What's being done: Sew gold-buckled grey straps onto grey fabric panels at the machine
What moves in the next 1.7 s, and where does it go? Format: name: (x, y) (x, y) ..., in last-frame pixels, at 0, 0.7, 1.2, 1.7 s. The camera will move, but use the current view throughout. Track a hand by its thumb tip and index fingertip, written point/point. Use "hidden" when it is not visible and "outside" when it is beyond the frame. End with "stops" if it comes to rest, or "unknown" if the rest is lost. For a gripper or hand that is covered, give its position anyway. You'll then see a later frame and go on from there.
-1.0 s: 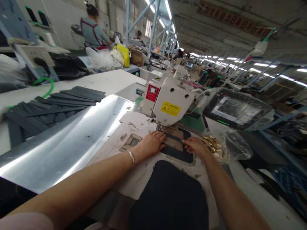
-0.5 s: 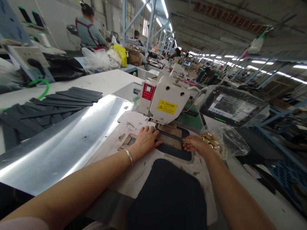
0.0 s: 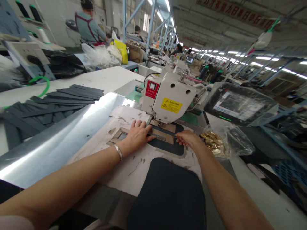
dark grey fabric panel: (167, 140) (157, 135) (169, 138) (177, 141)
grey fabric strap: (164, 131) (153, 124) (165, 129) (173, 132)
gold metal buckle: (177, 137) (165, 130) (178, 135) (186, 138)
left hand: (155, 137)/(150, 129) (144, 130)/(140, 123) (153, 134)/(152, 127) (158, 138)/(159, 133)
right hand: (176, 136)/(177, 137) (165, 130)/(165, 131) (177, 134)/(179, 135) (185, 137)/(187, 138)

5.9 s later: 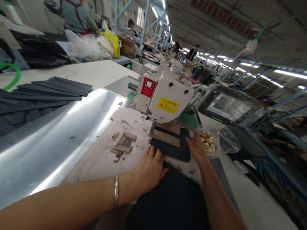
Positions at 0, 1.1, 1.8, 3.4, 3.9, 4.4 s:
left hand: (168, 170)/(161, 158) (169, 164)/(167, 157) (166, 164)/(165, 155) (140, 149)/(138, 149) unknown
right hand: (188, 137)/(192, 132) (187, 156)/(183, 156) (187, 162)/(181, 154) unknown

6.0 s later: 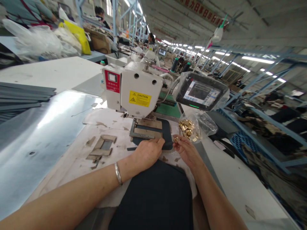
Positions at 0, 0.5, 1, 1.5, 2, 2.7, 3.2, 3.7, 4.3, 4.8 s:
grey fabric strap: (137, 148) (148, 146) (157, 140) (155, 130) (154, 130) (156, 129) (156, 130) (156, 130) (155, 130) (149, 129)
gold metal buckle: (176, 139) (168, 144) (167, 138) (163, 131) (162, 130) (165, 130) (164, 131) stops
left hand: (159, 146)/(162, 145) (159, 149)/(160, 149) (159, 144)/(159, 132) (156, 141)/(152, 127) (154, 141)/(151, 127) (154, 139)/(153, 129) unknown
right hand: (177, 140)/(176, 136) (169, 146)/(165, 143) (163, 134)/(167, 139) (159, 127)/(163, 131) (159, 128)/(164, 130) (159, 128)/(164, 128) (161, 129)/(164, 128) (161, 130)/(164, 130) stops

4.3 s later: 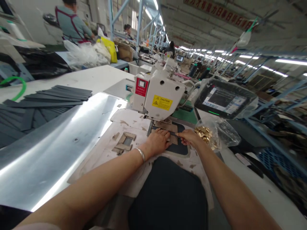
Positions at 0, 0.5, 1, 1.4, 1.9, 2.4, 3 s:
dark grey fabric panel: (171, 138) (171, 138) (167, 136) (155, 134) (149, 132) (161, 134) (170, 136)
grey fabric strap: (170, 133) (165, 131) (162, 130) (152, 126) (145, 121) (157, 126) (166, 128)
gold metal buckle: (178, 135) (177, 135) (170, 133) (164, 131) (158, 127) (170, 132) (179, 134)
left hand: (171, 143)/(170, 135) (159, 139)/(155, 131) (156, 137)/(149, 129) (145, 134)/(139, 126) (139, 129)/(132, 122) (148, 133)/(145, 128) (168, 168)/(166, 158)

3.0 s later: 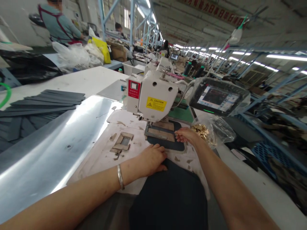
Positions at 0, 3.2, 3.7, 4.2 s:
dark grey fabric panel: (170, 195) (204, 170) (172, 139) (166, 138)
left hand: (165, 170)/(164, 160) (170, 163)/(173, 154) (161, 169)/(160, 153) (160, 163)/(158, 151)
right hand: (174, 133)/(176, 134) (215, 164)/(212, 161) (180, 134)/(179, 133) (180, 131)/(181, 126)

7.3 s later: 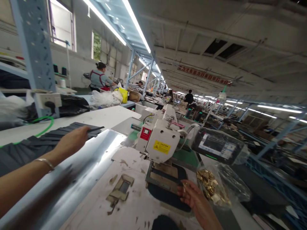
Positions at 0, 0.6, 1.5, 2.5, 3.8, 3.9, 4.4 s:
grey fabric strap: (94, 130) (171, 186) (173, 179) stops
gold metal buckle: (184, 189) (183, 191) (180, 181) hidden (181, 182) stops
left hand: (88, 136)/(93, 137) (164, 190)/(167, 189) (174, 196)/(172, 177) (169, 192)/(165, 174) stops
right hand: (184, 184)/(182, 183) (182, 191)/(181, 191) (175, 177)/(179, 181) unknown

